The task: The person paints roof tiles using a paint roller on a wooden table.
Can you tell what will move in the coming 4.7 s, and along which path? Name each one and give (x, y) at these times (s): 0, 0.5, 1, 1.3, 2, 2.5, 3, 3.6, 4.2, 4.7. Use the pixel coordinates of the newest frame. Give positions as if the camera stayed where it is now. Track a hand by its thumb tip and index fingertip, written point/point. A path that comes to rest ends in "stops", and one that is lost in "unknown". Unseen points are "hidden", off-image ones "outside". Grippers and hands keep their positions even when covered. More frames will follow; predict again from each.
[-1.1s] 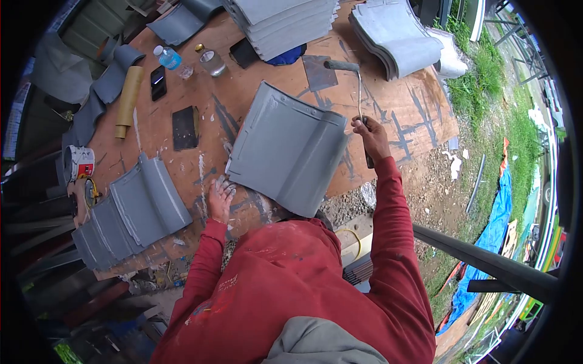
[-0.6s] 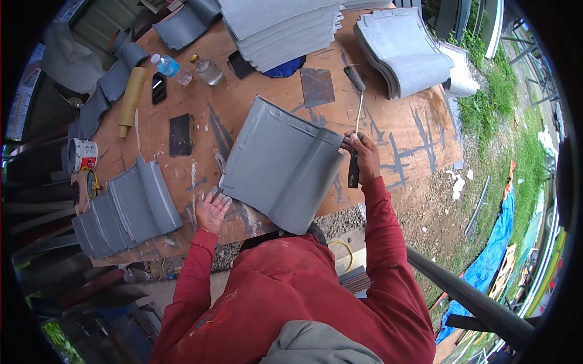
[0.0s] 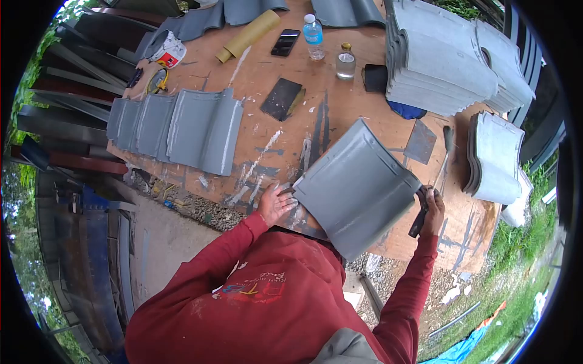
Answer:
curved gray painted roof tile: (357, 188) (290, 173) (284, 146) (261, 148) stops
small paint roller with black handle: (438, 176) (334, 117) (301, 84) (216, 108) (195, 121) (203, 94) (207, 90) (209, 89) (189, 86) (225, 82)
left hand: (277, 180)/(290, 185) (215, 203)/(233, 203) (207, 186)/(217, 184) (169, 187)/(166, 190) (162, 172)/(165, 177) stops
right hand: (432, 191)/(425, 186) (335, 130)/(329, 131) (304, 100)/(308, 100) (225, 110)/(230, 114) (204, 118)/(208, 121) (210, 89)/(215, 93) (211, 82)/(217, 86) (213, 79)/(219, 82) (197, 82)/(201, 87) (229, 73)/(236, 78)

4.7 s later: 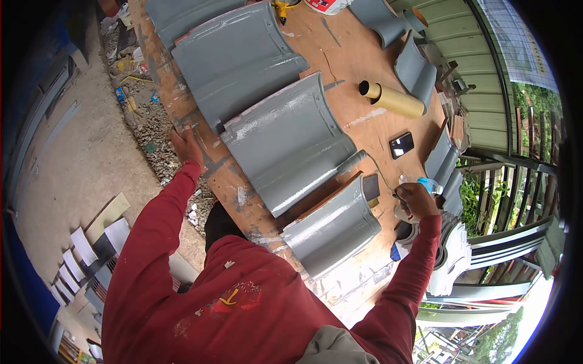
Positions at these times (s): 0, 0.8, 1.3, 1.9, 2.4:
small paint roller with black handle: (381, 175) (344, 170) (323, 177) (274, 158) (324, 217)
right hand: (398, 190)/(395, 199) (360, 189)/(360, 200) (337, 194)/(334, 201) (285, 184)/(281, 181) (316, 245)/(317, 241)

